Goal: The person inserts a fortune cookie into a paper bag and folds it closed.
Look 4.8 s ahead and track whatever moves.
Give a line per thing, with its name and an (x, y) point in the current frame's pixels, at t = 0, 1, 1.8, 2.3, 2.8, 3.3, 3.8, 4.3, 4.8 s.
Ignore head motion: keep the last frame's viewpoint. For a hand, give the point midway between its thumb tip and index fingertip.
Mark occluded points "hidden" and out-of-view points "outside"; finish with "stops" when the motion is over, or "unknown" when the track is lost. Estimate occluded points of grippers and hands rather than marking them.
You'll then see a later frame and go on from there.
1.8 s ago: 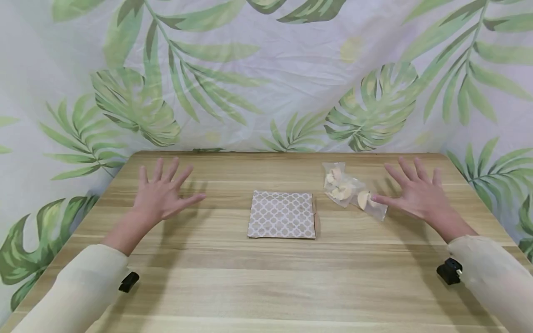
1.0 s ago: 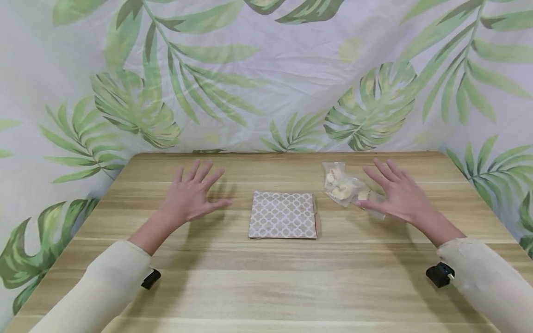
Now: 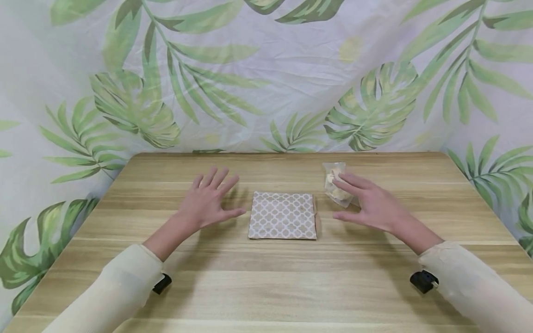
left hand: (231, 194) (265, 211) unknown
right hand: (324, 197) (299, 207) stops

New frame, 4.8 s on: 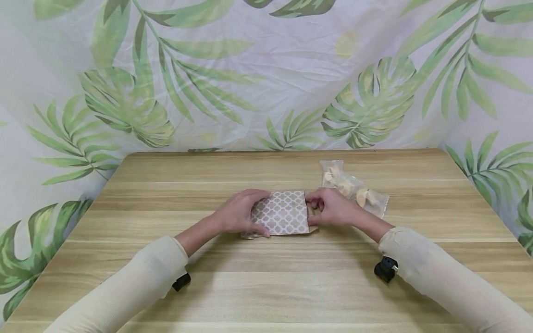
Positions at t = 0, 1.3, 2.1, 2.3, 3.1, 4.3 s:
right hand: (296, 210) (294, 201) (295, 201) (295, 201) (298, 208) (321, 189)

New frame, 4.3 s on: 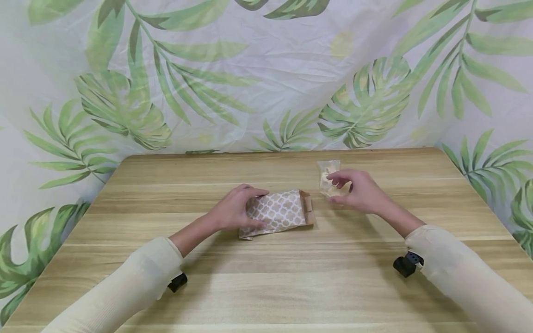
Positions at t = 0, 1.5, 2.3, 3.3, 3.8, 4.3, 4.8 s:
wrapped fortune cookie: (335, 190) (336, 189) (331, 185) (319, 202) (315, 205) (314, 207) (313, 208)
right hand: (318, 189) (332, 188) (327, 184) (315, 200) (313, 201) (311, 204) (309, 206)

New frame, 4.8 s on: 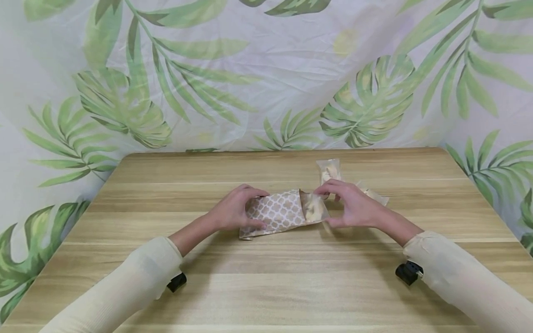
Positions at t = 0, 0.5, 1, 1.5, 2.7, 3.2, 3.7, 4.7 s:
right hand: (309, 206) (305, 205) (297, 209) (300, 205) (298, 204) (295, 208) stops

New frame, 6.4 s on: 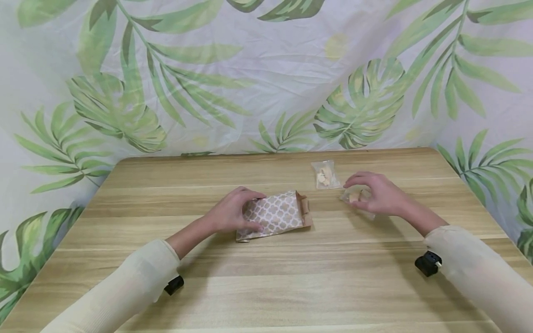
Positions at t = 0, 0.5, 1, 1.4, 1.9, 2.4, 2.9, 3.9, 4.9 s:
wrapped fortune cookie: (356, 198) (356, 198) (359, 198) (358, 198) (352, 200) (345, 197) (335, 197) (318, 196) (312, 201)
right hand: (337, 195) (349, 193) (357, 198) (354, 197) (351, 200) (344, 198) (333, 197) (321, 197) (312, 202)

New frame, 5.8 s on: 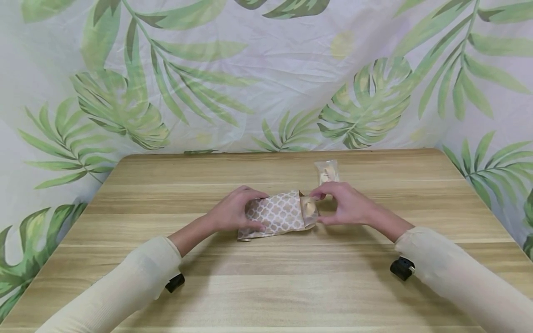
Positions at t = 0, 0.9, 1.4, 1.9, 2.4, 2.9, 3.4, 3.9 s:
right hand: (304, 208) (290, 210) stops

